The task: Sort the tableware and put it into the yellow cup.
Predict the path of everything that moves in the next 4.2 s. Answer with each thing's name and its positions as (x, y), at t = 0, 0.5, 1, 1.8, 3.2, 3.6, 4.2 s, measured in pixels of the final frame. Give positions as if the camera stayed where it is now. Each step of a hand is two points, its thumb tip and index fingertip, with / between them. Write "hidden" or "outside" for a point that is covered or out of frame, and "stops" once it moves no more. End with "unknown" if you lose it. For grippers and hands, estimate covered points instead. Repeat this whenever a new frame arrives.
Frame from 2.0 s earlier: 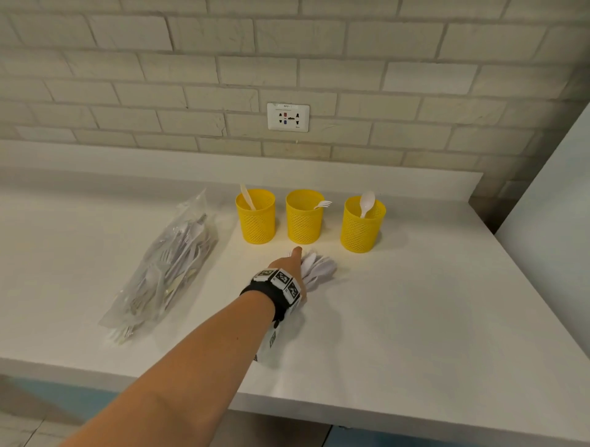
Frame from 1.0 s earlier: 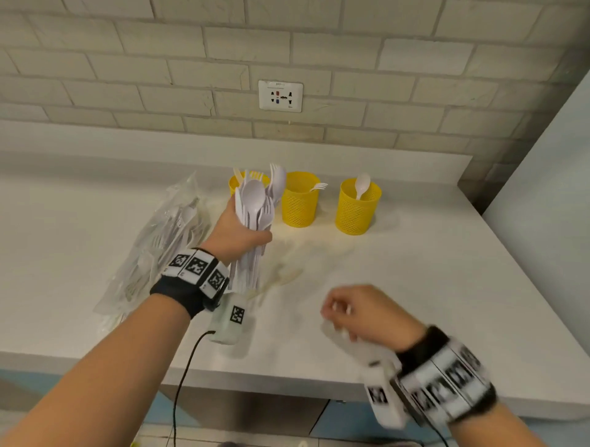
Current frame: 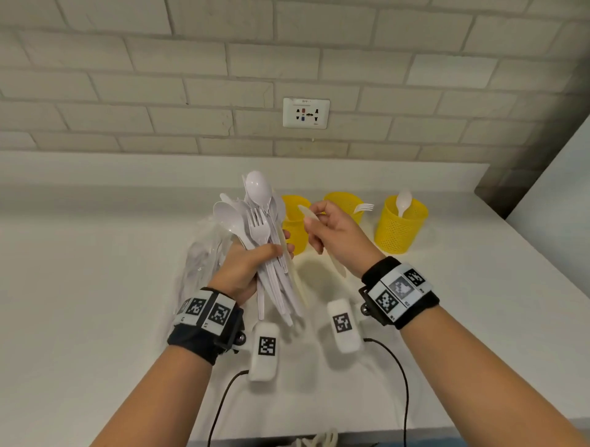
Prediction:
bunch of white plastic cutlery: (265, 247) (263, 249) (262, 249) (279, 243) (288, 239) (297, 240) (311, 243)
cream plastic knives: (323, 235) (309, 233) (320, 170) hidden hidden hidden hidden
white plastic spoons: hidden hidden hidden (281, 188) (329, 212) (342, 210) (430, 169)
left hand: (284, 250)/(286, 234) (283, 250)/(281, 230) (284, 248)/(271, 229) (301, 241)/(292, 224) (305, 232)/(300, 213) (316, 239)/(313, 216) (327, 242)/(324, 221)
right hand: (304, 219)/(308, 219) (286, 228)/(290, 235) (320, 155)/(313, 150) (281, 182)/(283, 186) (303, 199)/(305, 200) (317, 196)/(319, 197) (430, 148)/(434, 150)

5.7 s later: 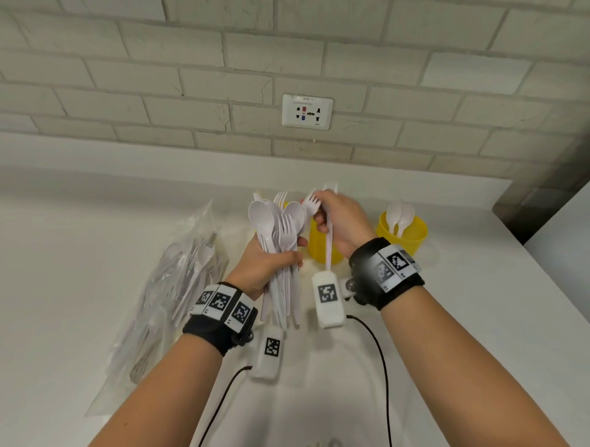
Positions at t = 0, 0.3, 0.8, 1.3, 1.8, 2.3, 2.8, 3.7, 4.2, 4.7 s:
bunch of white plastic cutlery: (279, 254) (274, 255) (270, 247) (266, 249) (260, 248) (265, 251) (260, 248) (278, 241) (273, 242) (266, 241)
white plastic forks: (328, 226) (361, 174) hidden hidden hidden hidden hidden hidden hidden hidden
white plastic spoons: hidden hidden hidden hidden (274, 201) (279, 200) (367, 163) hidden hidden hidden
white plastic forks: hidden hidden hidden hidden hidden hidden hidden (297, 222) (318, 197) (326, 219)
left hand: (301, 258)/(299, 235) (294, 256)/(291, 237) (291, 243)/(288, 227) (290, 238)/(282, 212) (286, 249)/(280, 227) (283, 254)/(280, 236) (280, 252)/(271, 230) (304, 234)/(298, 212) (300, 233)/(289, 219) (295, 236)/(282, 224)
right hand: (316, 196)/(312, 202) (380, 148)/(370, 149) (311, 179)/(311, 176) (262, 220)/(274, 219) (272, 201)/(274, 201) (249, 214)/(265, 202) (370, 140)/(372, 133) (297, 208)/(296, 207) (331, 173)/(324, 175) (331, 192)/(344, 173)

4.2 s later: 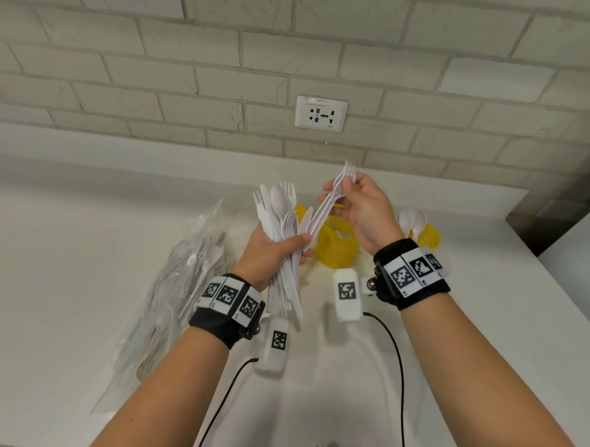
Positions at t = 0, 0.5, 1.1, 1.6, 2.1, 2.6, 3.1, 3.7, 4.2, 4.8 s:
bunch of white plastic cutlery: (283, 245) (277, 243) (273, 243) (263, 237) (268, 238) (249, 242) (254, 236) (260, 243) (264, 243) (300, 242)
white plastic forks: (331, 201) (338, 223) hidden hidden hidden hidden hidden hidden hidden hidden
white plastic knives: hidden hidden (307, 204) (286, 201) (284, 200) (300, 166) hidden hidden hidden hidden
white plastic spoons: hidden hidden hidden hidden hidden hidden hidden (277, 223) (321, 197) (348, 219)
left hand: (310, 237)/(300, 222) (306, 239)/(293, 227) (305, 239)/(292, 223) (290, 239)/(273, 217) (284, 244)/(272, 210) (267, 233)/(255, 224) (274, 230)/(267, 218) (279, 231)/(282, 223) (286, 233)/(276, 229) (324, 238)/(320, 233)
right hand: (345, 178)/(338, 179) (343, 196)/(357, 178) (317, 172)/(318, 178) (253, 216)/(268, 210) (267, 202)/(278, 208) (307, 141)/(303, 140) (252, 199)/(263, 218) (279, 208)/(274, 214) (295, 172)/(298, 172) (329, 199)/(327, 188)

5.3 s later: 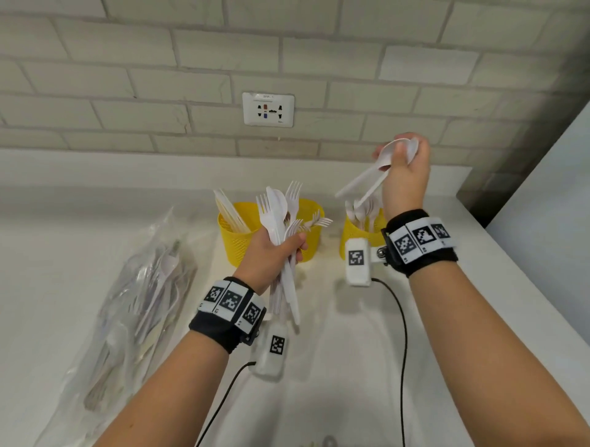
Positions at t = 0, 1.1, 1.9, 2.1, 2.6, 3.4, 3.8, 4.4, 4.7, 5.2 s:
bunch of white plastic cutlery: (283, 245) (246, 244) (236, 245) (239, 246) (229, 240) (236, 241) (246, 242) (242, 233) (255, 233) (270, 232)
white plastic forks: hidden (279, 213) (278, 225) (290, 221) (313, 174) (302, 190) hidden hidden hidden hidden
white plastic spoon: hidden hidden hidden hidden hidden hidden (246, 227) (330, 155) (373, 203) hidden
white plastic knife: hidden hidden hidden hidden hidden hidden hidden (247, 219) (257, 218) (275, 216)
left hand: (304, 232)/(300, 231) (270, 229)/(263, 213) (254, 225)/(245, 199) (256, 223)/(259, 211) (246, 217)/(248, 209) (255, 224)/(254, 214) (270, 227)/(269, 219) (268, 223)/(264, 218) (282, 224)/(277, 214) (298, 236)/(285, 227)
right hand: (398, 150)/(395, 143) (256, 228)/(258, 216) (245, 212)/(257, 223) (266, 190)/(264, 204) (318, 143)/(316, 143) (286, 171)/(289, 162) (252, 187)/(250, 186) (344, 140)/(339, 130) (379, 190)/(374, 181) (262, 197)/(261, 199)

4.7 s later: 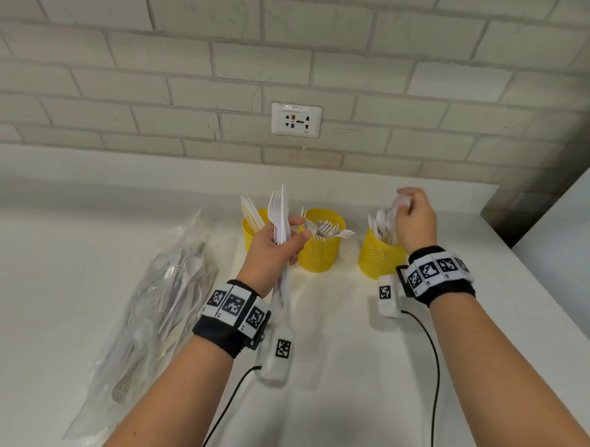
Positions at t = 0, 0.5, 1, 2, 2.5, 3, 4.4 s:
bunch of white plastic cutlery: (280, 240) (295, 240) (292, 239) (233, 229) (206, 229) (218, 203) (332, 211)
white plastic knife: (283, 226) (301, 224) (299, 228) (252, 240) (282, 179) hidden hidden
left hand: (307, 233)/(302, 223) (322, 246)/(310, 236) (316, 238)/(312, 233) (248, 220)/(249, 236) (224, 215)/(224, 225) (229, 181)/(235, 190) (351, 214)/(337, 208)
right hand: (405, 204)/(399, 194) (290, 205)/(288, 207) (287, 210)/(289, 213) (259, 205)/(274, 208) (284, 156)/(297, 163) (229, 253)/(228, 232) (384, 215)/(376, 219)

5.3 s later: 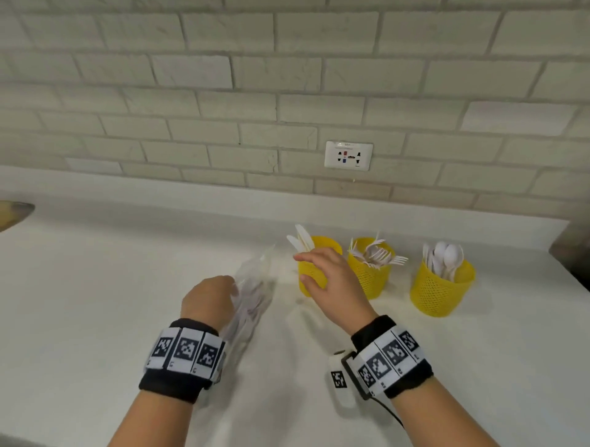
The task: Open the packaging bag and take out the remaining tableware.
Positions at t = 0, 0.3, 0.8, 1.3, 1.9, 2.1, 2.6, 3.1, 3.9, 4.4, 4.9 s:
clear plastic bag of cutlery: (238, 313) (242, 358) (380, 366) (386, 347) (365, 333) (360, 343) (369, 359) (365, 354) (367, 362) (368, 357) (365, 357)
left hand: (220, 295)/(236, 292) (238, 308)/(263, 314) (440, 326)/(437, 322) (295, 282)/(296, 287) (277, 280)/(278, 280) (314, 288)/(314, 276) (336, 364)/(337, 345) (309, 360)/(325, 350) (336, 396)/(341, 349) (341, 387)/(340, 329) (337, 393)/(341, 339)
right hand: (301, 276)/(294, 258) (310, 296)/(304, 289) (446, 321)/(454, 320) (483, 310)/(482, 312) (406, 310)/(406, 298) (398, 313)/(395, 313) (400, 350)/(409, 353) (396, 377)/(381, 336) (389, 397)/(377, 354) (396, 392)/(375, 345) (394, 388)/(378, 350)

